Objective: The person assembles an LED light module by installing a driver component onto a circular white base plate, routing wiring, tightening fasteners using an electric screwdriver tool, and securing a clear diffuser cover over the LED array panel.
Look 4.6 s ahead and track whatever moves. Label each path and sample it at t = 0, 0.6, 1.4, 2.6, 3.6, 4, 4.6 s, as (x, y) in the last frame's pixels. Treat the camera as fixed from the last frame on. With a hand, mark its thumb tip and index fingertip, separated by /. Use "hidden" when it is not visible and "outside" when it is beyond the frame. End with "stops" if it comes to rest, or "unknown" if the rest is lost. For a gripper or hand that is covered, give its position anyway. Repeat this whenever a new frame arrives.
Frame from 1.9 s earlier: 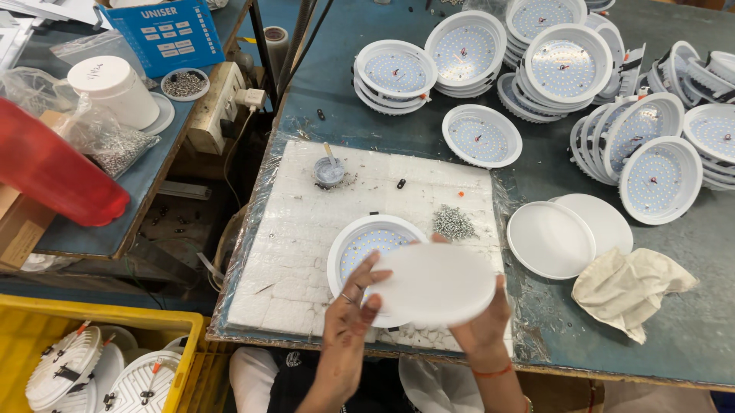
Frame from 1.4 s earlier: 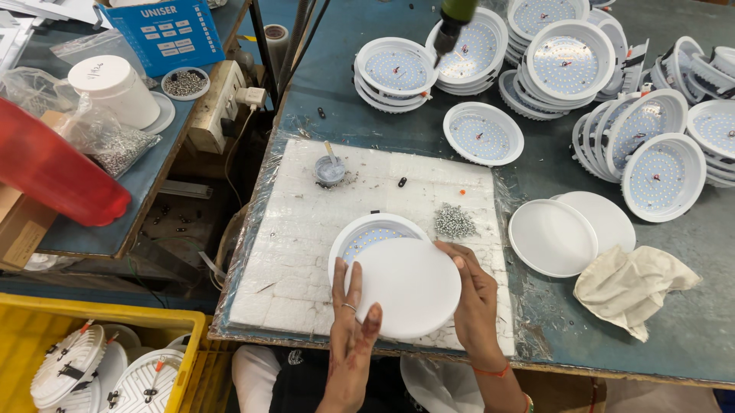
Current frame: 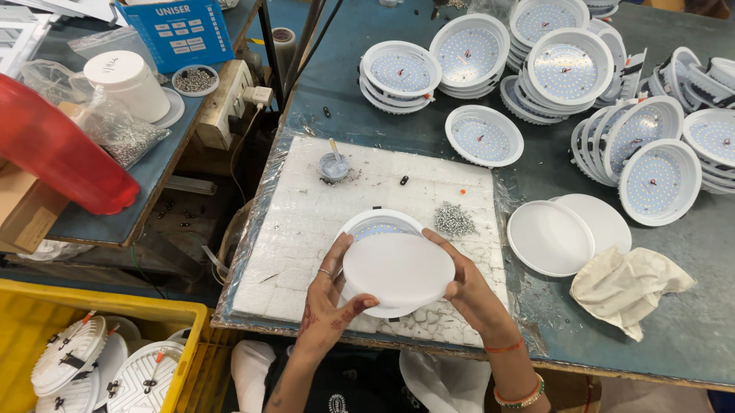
white round diffuser cover: (399, 270) (387, 254) (383, 259) (387, 263) (399, 277) hidden hidden
white LED light housing with black clips: (384, 255) (384, 255) (377, 260) (384, 258) (397, 255) (408, 261) (423, 254)
left hand: (381, 306)/(351, 240) (385, 301)/(345, 233) (380, 312)/(351, 241) (369, 261)/(341, 236) (406, 282)/(388, 246) (418, 292)/(402, 244) (421, 305)/(410, 241)
right hand: (450, 290)/(424, 238) (423, 283)/(429, 230) (419, 301)/(423, 240) (420, 259)/(428, 234) (423, 286)/(440, 271) (426, 297)/(445, 274) (429, 288)/(423, 263)

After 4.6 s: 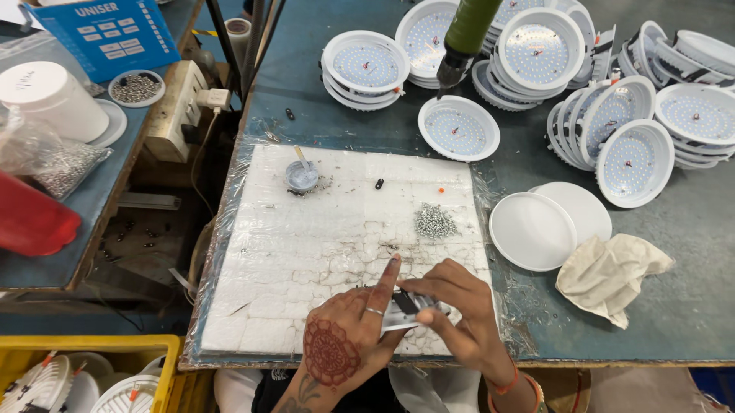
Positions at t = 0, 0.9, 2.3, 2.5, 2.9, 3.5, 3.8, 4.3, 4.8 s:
white LED light housing with black clips: (408, 310) (370, 320) (372, 323) (373, 324) (374, 329) (376, 332) (374, 328) (378, 326) (383, 319)
green electric screwdriver: (469, 32) (469, 32) (469, 32) (469, 32) (469, 32) (469, 32) (469, 32) outside outside
small silver screw: hidden hidden hidden hidden hidden hidden hidden (398, 110) (360, 120)
left hand: (409, 326)/(393, 259) (377, 333)/(379, 294) (388, 330)/(393, 317) (386, 332)/(395, 320) (386, 342)/(392, 328) (384, 348)/(393, 332) (386, 344)/(388, 324) (389, 338)/(386, 315) (390, 336)/(390, 307)
right hand: (417, 314)/(408, 284) (389, 291)/(397, 306) (380, 343)/(387, 303) (378, 348)/(388, 305) (442, 307)/(413, 288) (424, 244)/(418, 240) (422, 229)/(419, 225) (405, 117)/(404, 98) (364, 127)/(362, 112)

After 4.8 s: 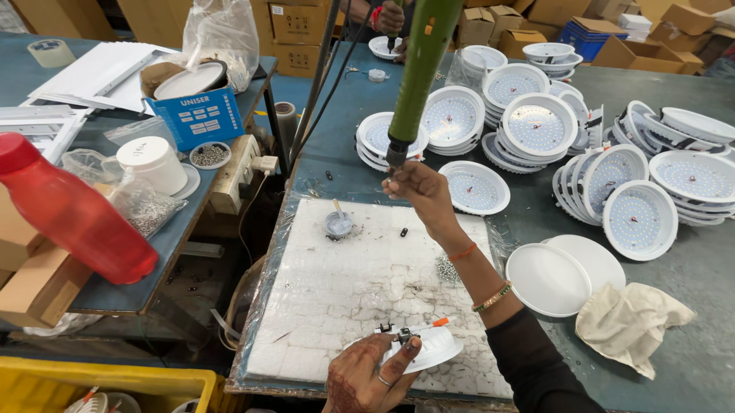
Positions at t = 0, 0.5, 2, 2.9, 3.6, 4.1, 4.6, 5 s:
white round diffuser cover: hidden hidden hidden hidden hidden hidden (366, 319) (386, 343)
white LED light housing with black clips: (410, 349) (411, 349) (417, 334) (406, 339) (410, 330) (415, 325) (366, 316) (388, 327)
green electric screwdriver: (420, 69) (462, 71) (464, 56) (516, 238) (499, 244) (540, 209) (434, 64) (434, 64)
small silver screw: (389, 178) (419, 196) (421, 175) hidden hidden hidden hidden hidden
left hand: (415, 371)/(416, 336) (417, 371)/(417, 336) (423, 355)/(415, 317) (426, 356)/(421, 320) (433, 350)/(428, 307) (434, 341)/(421, 301) (336, 318)/(284, 294) (398, 359)/(355, 304)
right hand: (393, 184)/(391, 172) (423, 204)/(417, 191) (496, 29)/(450, 44) (662, 241)/(521, 260) (653, 271)/(518, 277) (638, 240)/(518, 239) (406, 325)/(410, 288) (408, 348)/(400, 303)

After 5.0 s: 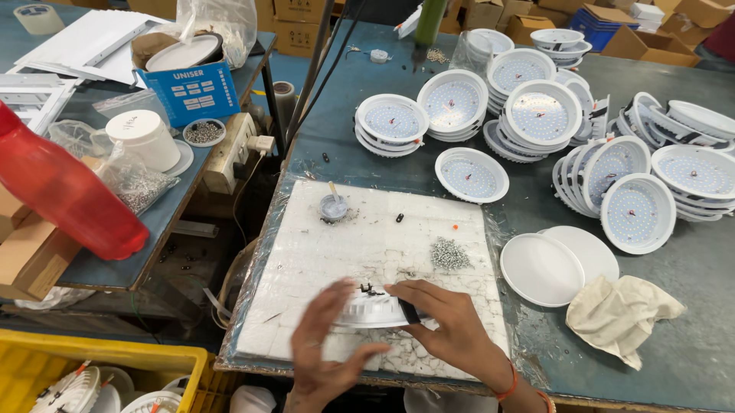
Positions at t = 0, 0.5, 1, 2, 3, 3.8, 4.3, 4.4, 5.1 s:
white LED light housing with black clips: (377, 309) (387, 311) (381, 318) (383, 305) (385, 297) (386, 292) stops
green electric screwdriver: (431, 23) (431, 23) (431, 23) (431, 23) (431, 23) (431, 23) (431, 23) (431, 23) (480, 67)
small silver screw: hidden hidden hidden hidden hidden hidden (460, 189) (456, 176) (426, 200)
left hand: (385, 340)/(344, 285) (390, 327)/(370, 266) (399, 340)/(377, 269) (395, 325)/(401, 290) (390, 314)/(381, 275) (387, 310)/(378, 271) (393, 307)/(384, 269) stops
right hand: (396, 330)/(390, 285) (395, 330)/(388, 287) (400, 345)/(392, 296) (407, 287)/(404, 271) (460, 218)/(456, 212) (460, 245)/(461, 242) (466, 192)/(461, 186) (462, 183)/(457, 175) (431, 207)/(426, 190)

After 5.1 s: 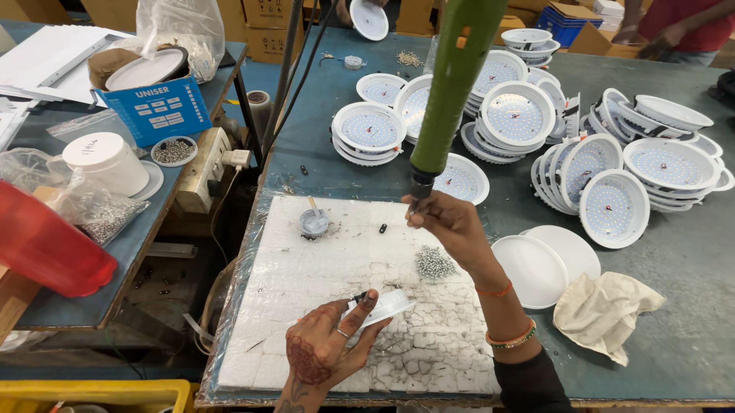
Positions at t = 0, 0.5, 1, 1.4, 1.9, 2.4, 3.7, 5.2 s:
white LED light housing with black clips: (377, 309) (376, 308) (377, 308) (374, 306) (374, 309) (362, 310) (366, 313) (368, 321)
green electric screwdriver: (452, 87) (453, 84) (442, 66) (432, 47) (525, 113) (508, 196) (492, 237) (504, 236)
small silver screw: (409, 213) (408, 214) (409, 181) (397, 158) (387, 278) hidden hidden hidden
left hand: (384, 326)/(373, 289) (384, 325)/(375, 289) (384, 324)/(374, 288) (386, 321)/(377, 285) (386, 322)/(373, 288) (390, 322)/(377, 285) (395, 328)/(393, 290) (391, 339)/(393, 301)
right hand: (414, 220)/(408, 202) (413, 222)/(407, 207) (422, 169)/(412, 158) (458, 24)/(418, 32) (589, 134)/(466, 161) (582, 215)/(454, 223) (591, 270)/(463, 259) (584, 267)/(456, 268)

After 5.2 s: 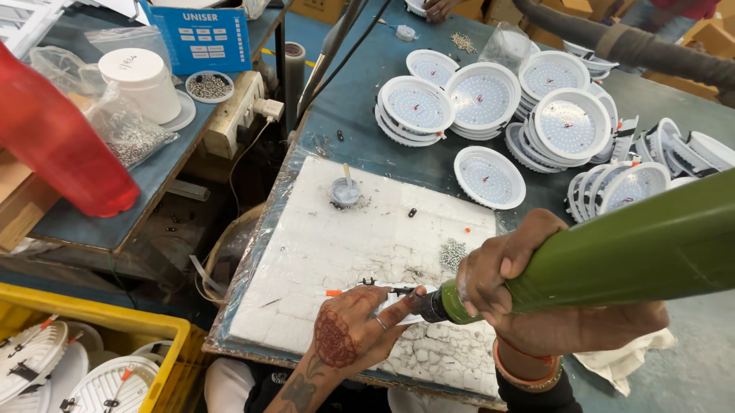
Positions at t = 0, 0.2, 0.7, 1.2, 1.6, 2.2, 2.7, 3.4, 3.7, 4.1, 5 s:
green electric screwdriver: (597, 259) (592, 272) (587, 269) (619, 217) (606, 108) stops
left hand: (406, 327)/(420, 292) (410, 326)/(427, 290) (413, 314)/(422, 270) (410, 323)/(413, 290) (411, 322)/(414, 287) (414, 320)/(419, 284) (401, 340)/(416, 317) (392, 336)/(411, 323) (390, 332)/(409, 326) (394, 330)/(405, 323) (400, 340)/(414, 329)
right hand: (675, 309)/(519, 277) (666, 321)/(507, 291) (629, 305)/(478, 285) outside/(580, 225) (464, 298)/(468, 264) (427, 312)/(413, 303) (436, 342)/(426, 300) (409, 329)/(409, 300) (415, 338)/(408, 303) (406, 342)/(405, 301) (398, 334)/(404, 298)

